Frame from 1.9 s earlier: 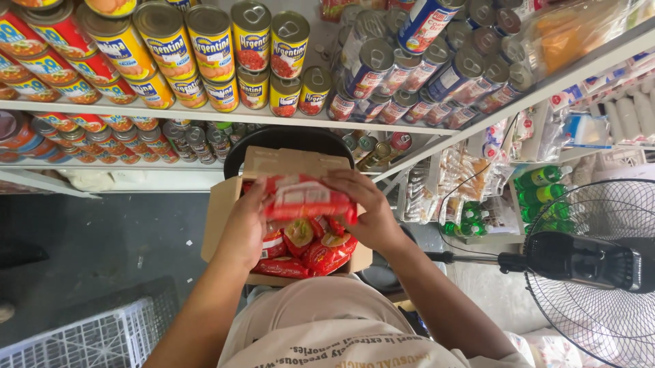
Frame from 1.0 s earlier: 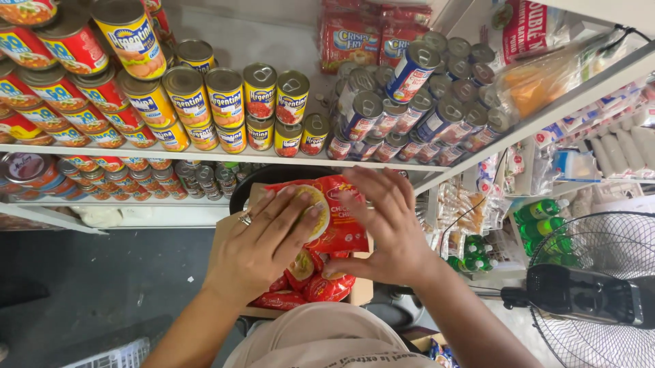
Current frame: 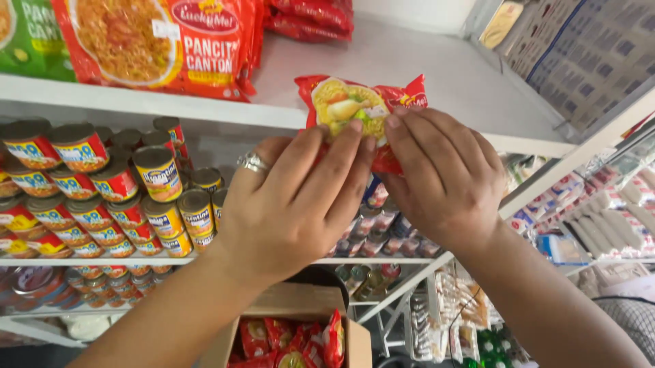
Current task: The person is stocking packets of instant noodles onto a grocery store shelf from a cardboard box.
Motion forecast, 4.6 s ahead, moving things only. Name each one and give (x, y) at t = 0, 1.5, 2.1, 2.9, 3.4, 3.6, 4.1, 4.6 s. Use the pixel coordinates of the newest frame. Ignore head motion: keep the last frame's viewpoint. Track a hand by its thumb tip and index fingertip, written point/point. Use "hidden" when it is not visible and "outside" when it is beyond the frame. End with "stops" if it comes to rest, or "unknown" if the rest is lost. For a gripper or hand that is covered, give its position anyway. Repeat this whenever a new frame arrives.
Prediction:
red chicken noodle packet: (360, 121) outside outside hidden hidden hidden hidden hidden
left hand: (351, 169)/(360, 137) outside outside outside (331, 255)/(320, 206) (320, 290)/(311, 248) (305, 351)/(302, 320) (321, 355)/(304, 314)
right hand: (390, 154)/(393, 124) outside outside outside (315, 215)/(314, 182) (315, 265)/(306, 235) (328, 318)/(312, 301) (325, 332)/(319, 319)

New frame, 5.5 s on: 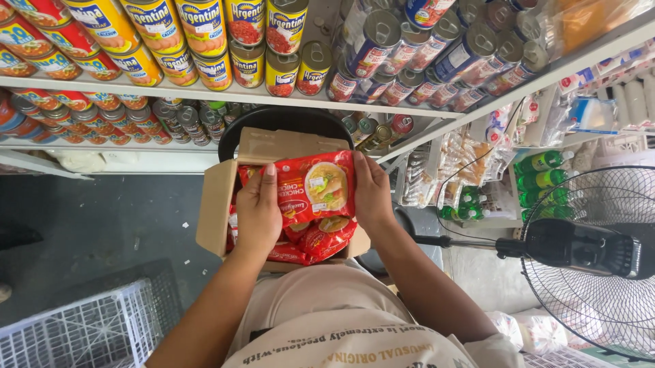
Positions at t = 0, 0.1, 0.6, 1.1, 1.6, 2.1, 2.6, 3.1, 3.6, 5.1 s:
red chicken noodle packet: (310, 188) (305, 186) (313, 188) (303, 196) (319, 184) (321, 191) (324, 172) (377, 91) outside hidden
left hand: (271, 170)/(287, 174) (264, 168)/(280, 178) (262, 174)/(263, 154) (269, 171)/(280, 185) (309, 194)/(311, 177) (302, 219)/(316, 192) (303, 200)/(318, 176) (340, 165)/(379, 112) (441, 34)/outside unknown
right hand: (359, 156)/(344, 161) (358, 162)/(357, 144) (328, 201)/(326, 179) (351, 168)/(330, 186) (322, 197)/(322, 172) (358, 167)/(333, 169) (352, 204)/(344, 166) (424, 135)/(426, 84) (529, 9)/outside unknown

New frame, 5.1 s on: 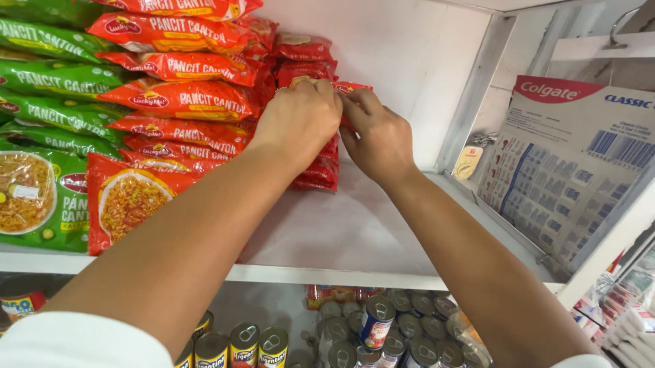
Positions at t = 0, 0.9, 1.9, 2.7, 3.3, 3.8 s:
red chicken noodle packet: (333, 90) (310, 81) hidden hidden hidden hidden
left hand: (319, 109)/(317, 104) (317, 113)/(305, 67) (319, 367)/(321, 293) outside outside outside
right hand: (346, 126)/(339, 103) (331, 102)/(330, 74) (332, 322)/(329, 280) outside outside outside

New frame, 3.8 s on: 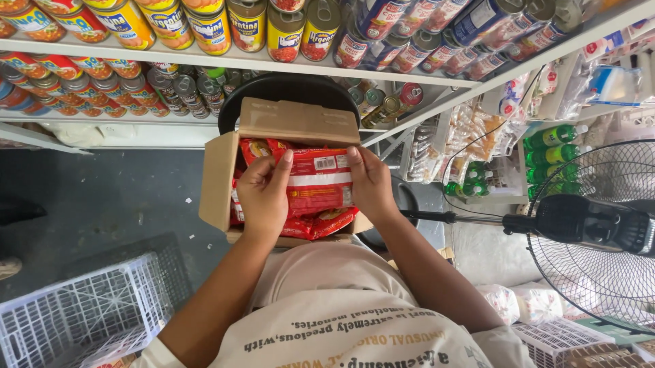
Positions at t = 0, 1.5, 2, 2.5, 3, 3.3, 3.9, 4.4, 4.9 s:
red chicken noodle packet: (315, 181) (317, 161) (339, 186) (326, 156) (360, 127) (417, 81) hidden hidden hidden
left hand: (289, 157)/(275, 184) (267, 138)/(296, 156) (307, 156)/(317, 156) (279, 148)/(294, 140) (340, 179)/(337, 80) (355, 147)/outside unknown
right hand: (352, 152)/(341, 156) (387, 140)/(353, 136) (337, 170)/(329, 132) (371, 157)/(364, 128) (403, 125)/(424, 63) (494, 114)/(476, 41) unknown

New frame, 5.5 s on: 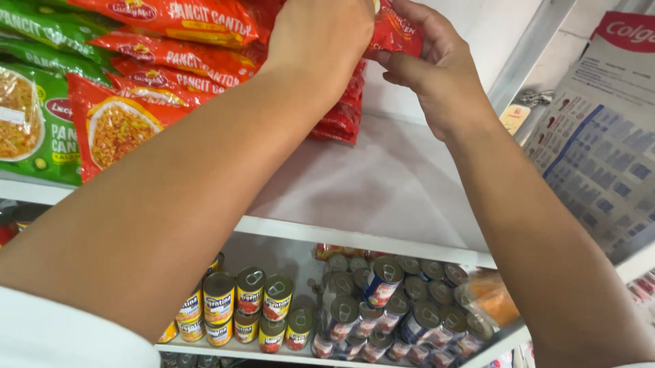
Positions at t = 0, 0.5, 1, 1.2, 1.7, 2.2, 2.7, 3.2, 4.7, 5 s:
red chicken noodle packet: (389, 29) outside outside outside outside outside outside (317, 41) hidden hidden
left hand: (347, 30)/(351, 17) outside (331, 6)/outside (328, 22)/outside (332, 37)/outside (321, 53)/outside (320, 63)/(329, 1) (319, 146)/(339, 82) outside outside
right hand: (383, 61)/(391, 2) outside (354, 5)/outside (346, 22)/outside (337, 21)/outside (331, 37)/outside (322, 47)/outside (335, 148)/(346, 68) outside outside

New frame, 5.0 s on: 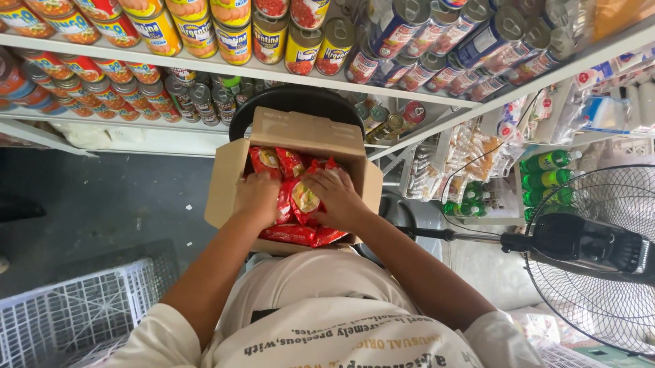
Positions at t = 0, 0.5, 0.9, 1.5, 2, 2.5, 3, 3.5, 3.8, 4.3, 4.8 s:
red chicken noodle packet: (278, 201) (307, 181) (315, 176) (323, 153) (320, 157) (323, 143) (383, 69) hidden hidden hidden outside
left hand: (277, 214)/(273, 189) (296, 167)/(300, 159) (286, 148)/(296, 152) (287, 138)/(300, 151) (280, 130)/(285, 140) (274, 101)/(273, 122) unknown
right hand: (315, 215)/(303, 178) (331, 159)/(323, 160) (345, 175)/(338, 133) (359, 132)/(346, 126) (376, 130)/(375, 123) (354, 183)/(345, 158) (424, 118)/(433, 78) unknown

